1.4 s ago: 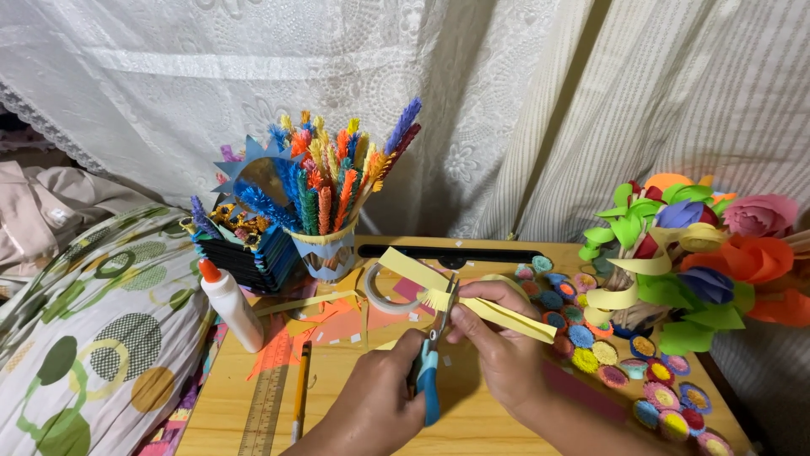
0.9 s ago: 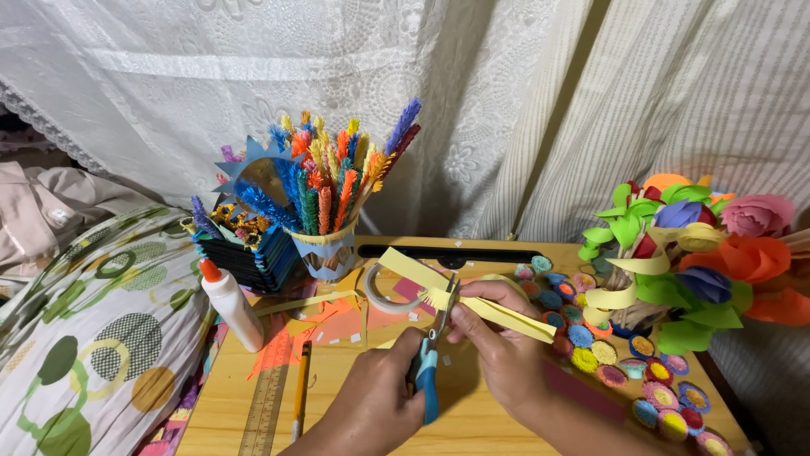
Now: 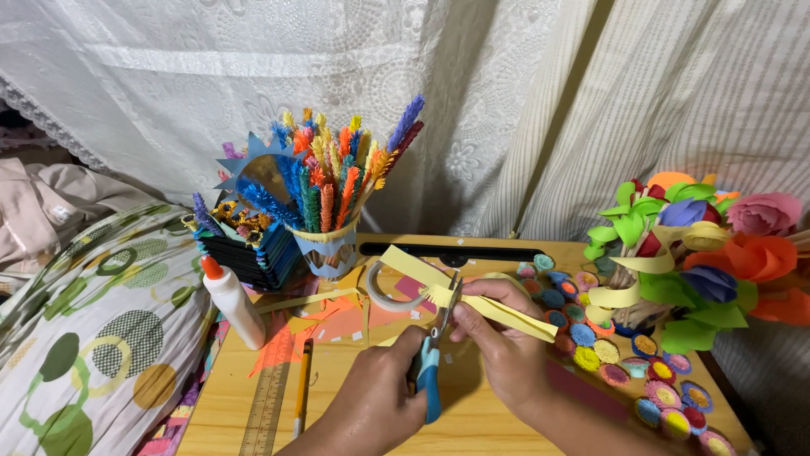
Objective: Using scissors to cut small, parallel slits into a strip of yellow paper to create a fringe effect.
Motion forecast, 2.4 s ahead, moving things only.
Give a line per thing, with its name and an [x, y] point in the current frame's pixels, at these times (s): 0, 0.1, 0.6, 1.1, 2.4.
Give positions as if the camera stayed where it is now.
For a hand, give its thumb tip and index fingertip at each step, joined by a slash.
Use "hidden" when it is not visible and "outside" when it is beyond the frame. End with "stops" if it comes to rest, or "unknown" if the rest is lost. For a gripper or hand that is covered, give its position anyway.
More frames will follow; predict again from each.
blue-handled scissors: [433, 343] [433, 345] [434, 344] [420, 344] [408, 395]
folded yellow paper strip with fringe: [489, 308] [488, 309] [489, 307] [505, 287] [450, 327]
left hand: [423, 384]/[431, 361] [426, 390]/[434, 362] [427, 390]/[437, 363] [404, 387]/[407, 367] [405, 325]/[409, 352]
right hand: [460, 308]/[463, 295] [458, 312]/[461, 298] [458, 310]/[463, 296] [474, 288]/[482, 273] [449, 333]/[446, 325]

